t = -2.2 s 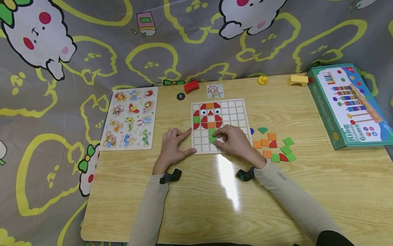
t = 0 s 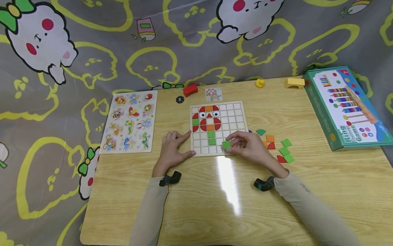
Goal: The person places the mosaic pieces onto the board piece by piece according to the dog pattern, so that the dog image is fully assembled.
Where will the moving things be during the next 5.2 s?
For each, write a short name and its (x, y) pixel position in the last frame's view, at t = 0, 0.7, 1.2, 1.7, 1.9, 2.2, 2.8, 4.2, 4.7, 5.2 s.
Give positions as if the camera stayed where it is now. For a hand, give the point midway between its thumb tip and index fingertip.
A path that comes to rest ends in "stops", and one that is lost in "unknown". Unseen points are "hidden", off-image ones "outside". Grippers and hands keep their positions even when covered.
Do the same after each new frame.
green square tile: (226, 145) (213, 148) stops
orange square tile: (270, 138) (270, 138) (270, 138) (270, 138) (271, 138) (271, 138) (272, 141) (221, 133) stops
right hand: (233, 146) (220, 150) (219, 149) (239, 140) (262, 135) (271, 138) (275, 140) (229, 134) (226, 133) (234, 130)

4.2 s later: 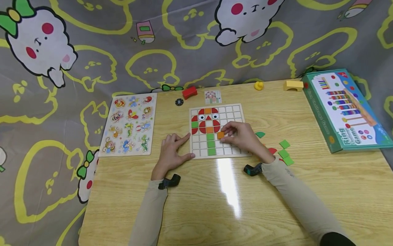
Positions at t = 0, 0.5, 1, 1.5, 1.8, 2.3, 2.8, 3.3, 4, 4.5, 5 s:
orange square tile: (263, 146) (263, 146) (262, 146) (262, 146) (262, 146) (262, 133) (236, 131) (219, 143) stops
right hand: (228, 136) (225, 136) (233, 133) (266, 144) (267, 146) (267, 129) (243, 132) (226, 144) (227, 144) (260, 148) (268, 158)

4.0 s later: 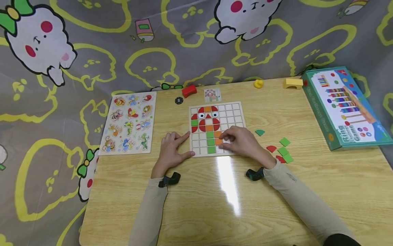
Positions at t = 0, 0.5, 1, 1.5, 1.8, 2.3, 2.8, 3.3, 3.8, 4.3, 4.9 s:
orange square tile: (263, 156) (263, 156) (264, 155) (259, 150) (249, 141) (233, 131) (225, 133) stops
orange square tile: (254, 147) (254, 147) (254, 147) (254, 147) (254, 147) (254, 147) (254, 147) (254, 147) (254, 147) (256, 143) (242, 132)
right hand: (227, 142) (260, 146) (268, 156) (264, 147) (254, 138) (239, 131) (230, 134) (239, 131) (262, 145) (263, 144) (250, 133)

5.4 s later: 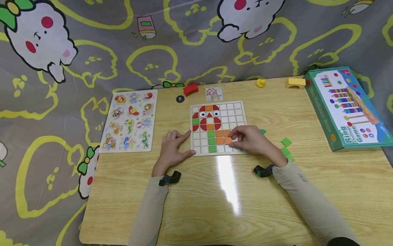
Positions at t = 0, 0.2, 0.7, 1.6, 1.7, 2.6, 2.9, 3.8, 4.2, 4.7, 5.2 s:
dark green quarter-circle tile: (263, 131) (263, 131) (263, 131) (262, 131) (261, 130) (235, 131) stops
green square tile: (286, 141) (286, 141) (286, 141) (286, 141) (286, 141) (286, 141) (286, 141) (286, 141) (285, 142) (280, 138) (259, 133)
right hand: (235, 141) (235, 141) (239, 139) (266, 132) (265, 132) (239, 132) (240, 133) (286, 132) (292, 140) (288, 137) (265, 132)

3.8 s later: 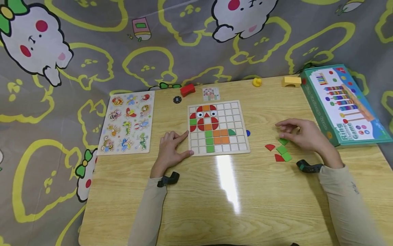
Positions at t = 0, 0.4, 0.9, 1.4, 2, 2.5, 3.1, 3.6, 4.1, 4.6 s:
green square tile: (283, 141) (282, 141) (277, 137) (256, 132) (234, 138) stops
green square tile: (281, 150) (281, 150) (281, 150) (281, 150) (281, 150) (281, 150) (281, 150) (281, 150) (282, 149) (266, 136)
right hand: (282, 130) (289, 138) (285, 136) (262, 131) (241, 140) (240, 140) (271, 133) (287, 149) (288, 148) (271, 136)

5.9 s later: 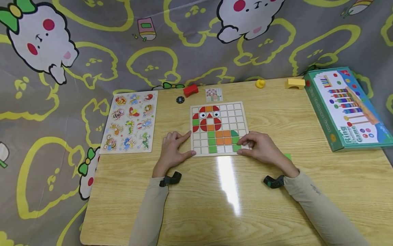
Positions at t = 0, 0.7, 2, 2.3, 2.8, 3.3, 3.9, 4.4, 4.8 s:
red quarter-circle tile: hidden hidden (268, 135) (263, 124) (244, 111) (225, 111) stops
right hand: (244, 148) (253, 146) (271, 135) (264, 124) (248, 111) (230, 111) (230, 113) (232, 113) (258, 118)

